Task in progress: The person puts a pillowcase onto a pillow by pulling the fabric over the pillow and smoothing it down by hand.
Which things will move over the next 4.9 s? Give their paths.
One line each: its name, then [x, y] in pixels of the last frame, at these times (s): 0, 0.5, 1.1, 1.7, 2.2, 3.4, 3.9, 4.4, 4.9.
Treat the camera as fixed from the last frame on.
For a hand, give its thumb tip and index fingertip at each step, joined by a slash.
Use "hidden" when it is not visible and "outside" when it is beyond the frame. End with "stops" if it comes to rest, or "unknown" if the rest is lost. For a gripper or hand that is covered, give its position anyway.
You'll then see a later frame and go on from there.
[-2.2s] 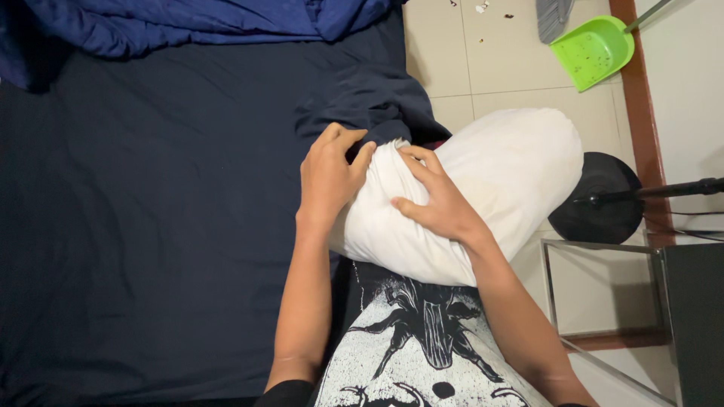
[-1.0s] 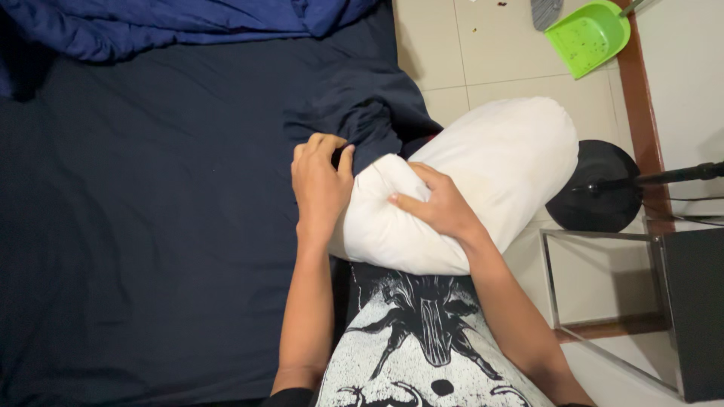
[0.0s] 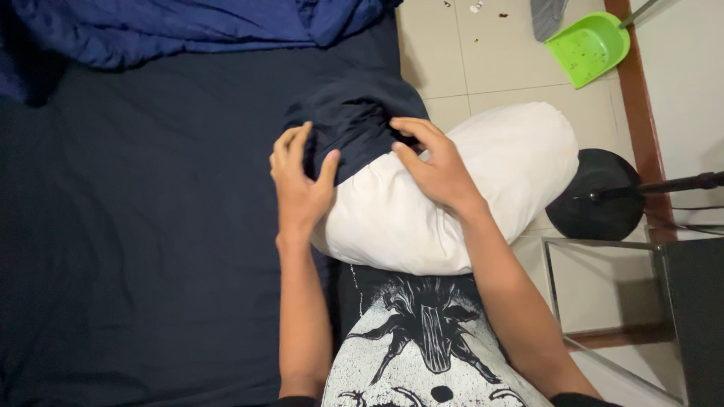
white bolster pillow: [441, 220] [441, 232] [453, 236] [458, 242] [452, 241] [445, 241] stops
navy pillowcase: [356, 122] [383, 120] [401, 116] [419, 115] [422, 124] [431, 128] [404, 126] stops
left hand: [339, 155]/[315, 124] [384, 172]/[365, 136] [415, 165]/[398, 158] [428, 182]/[427, 153] [395, 127]/[395, 114] [397, 130]/[379, 93] [363, 101]/[363, 101] [346, 117]/[354, 130] [348, 129]/[357, 125]
right hand: [396, 148]/[395, 124] [390, 178]/[401, 160] [431, 168]/[449, 138] [451, 143]/[454, 143] [456, 136]/[459, 142] [400, 115]/[403, 115] [402, 117]/[410, 91] [394, 126]/[402, 118] [402, 132]/[414, 107]

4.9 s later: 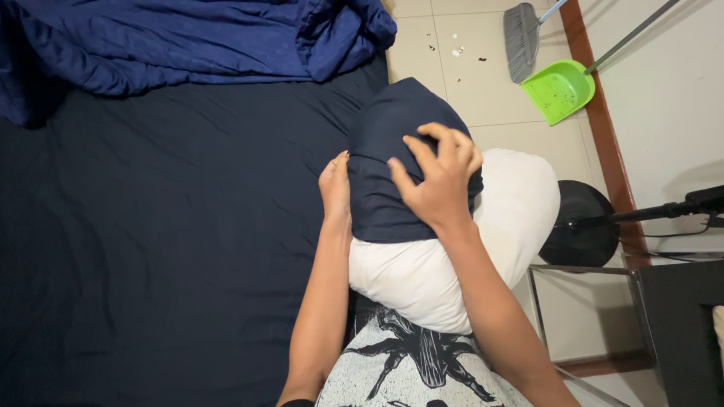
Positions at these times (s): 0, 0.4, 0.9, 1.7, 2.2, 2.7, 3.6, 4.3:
navy pillowcase: [402, 156] [407, 153] [416, 150] [412, 147] [403, 156] stops
left hand: [345, 157]/[354, 154] [369, 165]/[347, 121] [373, 171]/[383, 147] [382, 165]/[378, 154] [371, 170]/[376, 140] [370, 169]/[366, 161] [371, 166]/[370, 153] [358, 169]/[357, 167]
right hand: [398, 161]/[410, 139] [417, 157]/[416, 154] [392, 166]/[408, 172] [395, 170]/[400, 167] [395, 168]/[418, 141] [398, 169]/[414, 155] [389, 176]/[412, 157] [386, 182]/[411, 166]

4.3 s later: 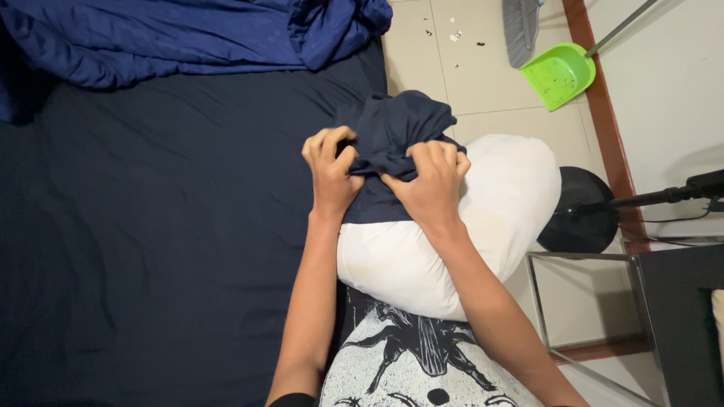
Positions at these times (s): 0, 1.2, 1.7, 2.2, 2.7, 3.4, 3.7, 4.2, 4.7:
white bolster pillow: [430, 253] [441, 232] [439, 234] [439, 235] [448, 234] [447, 231] [445, 228] stops
navy pillowcase: [394, 147] [374, 135] [407, 120] [405, 127] [417, 125] [404, 114] [394, 123] [407, 122] [409, 125]
left hand: [353, 161]/[351, 159] [390, 188]/[346, 135] [371, 173]/[356, 140] [370, 175]/[350, 134] [377, 167]/[380, 120] [416, 180]/[400, 132] [403, 173]/[390, 141] [387, 160]/[369, 138] [372, 147]/[352, 138]
right hand: [382, 173]/[407, 156] [409, 161]/[411, 156] [424, 157]/[426, 153] [443, 152]/[438, 153] [441, 143]/[449, 125] [403, 121]/[419, 75] [444, 123]/[440, 115] [450, 136]/[446, 146] [448, 156]/[443, 168]

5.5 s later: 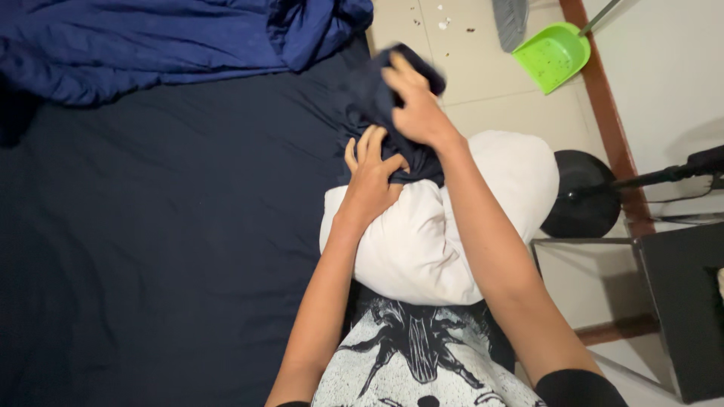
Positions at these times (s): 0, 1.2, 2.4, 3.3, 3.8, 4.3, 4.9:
navy pillowcase: [385, 113] [376, 126] [370, 113] [375, 115] [362, 115] [356, 114] [366, 116]
left hand: [397, 179]/[402, 170] [359, 156]/[334, 136] [398, 166]/[341, 117] [386, 150]/[392, 152] [389, 154]/[397, 149] [379, 154]/[399, 130] [376, 156]/[385, 146]
right hand: [396, 104]/[384, 69] [458, 133]/[460, 157] [427, 152]/[424, 152] [430, 171]/[430, 180] [413, 145]/[417, 130] [424, 136]/[424, 137] [431, 163]/[432, 174]

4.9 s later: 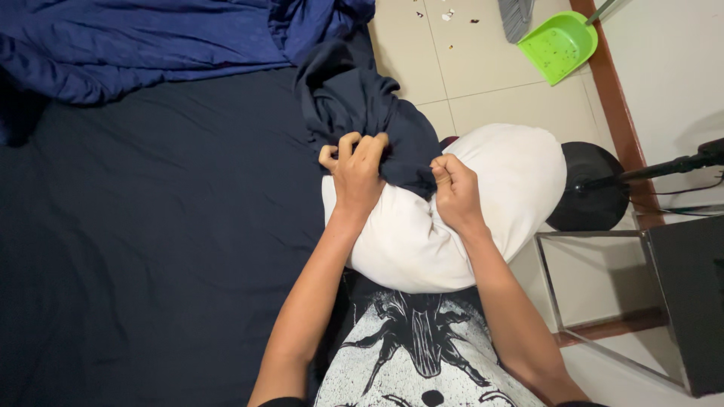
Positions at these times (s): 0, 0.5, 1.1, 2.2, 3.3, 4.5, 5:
navy pillowcase: [368, 115] [364, 113] [377, 112] [367, 116] [354, 110] [355, 110] [349, 113]
left hand: [377, 155]/[387, 145] [390, 159]/[398, 153] [366, 156]/[387, 117] [356, 146]/[349, 148] [385, 159]/[396, 132] [411, 166]/[413, 133] [400, 154]/[412, 127]
right hand: [433, 163]/[434, 173] [422, 144]/[425, 129] [439, 161]/[444, 170] [417, 152]/[415, 144] [424, 164]/[430, 170] [435, 153]/[438, 147] [434, 154]/[436, 164]

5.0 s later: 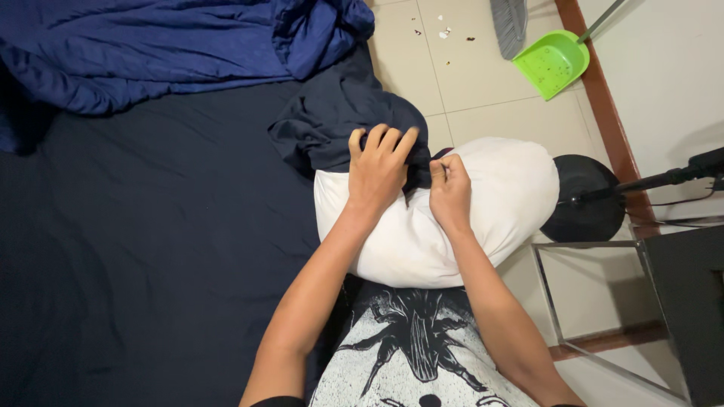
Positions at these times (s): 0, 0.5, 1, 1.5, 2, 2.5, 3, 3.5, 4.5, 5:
navy pillowcase: [351, 119] [353, 126] [360, 122] [366, 121] [363, 126] [382, 126] [391, 131] [379, 121] [367, 109] [371, 113]
left hand: [401, 159]/[413, 133] [408, 177]/[409, 181] [392, 170]/[408, 142] [389, 170]/[403, 145] [395, 170]/[412, 155] [374, 165]/[379, 130] [364, 157]/[361, 122] [385, 165]/[401, 146] [387, 159]/[362, 112] [295, 142]/[291, 127]
right hand: [433, 160]/[436, 170] [425, 129]/[424, 123] [445, 135]/[448, 146] [453, 162]/[457, 171] [425, 112]/[427, 119] [459, 141]/[459, 155] [476, 174]/[479, 186] [447, 167]/[451, 164] [439, 151]/[441, 146] [407, 165]/[417, 157]

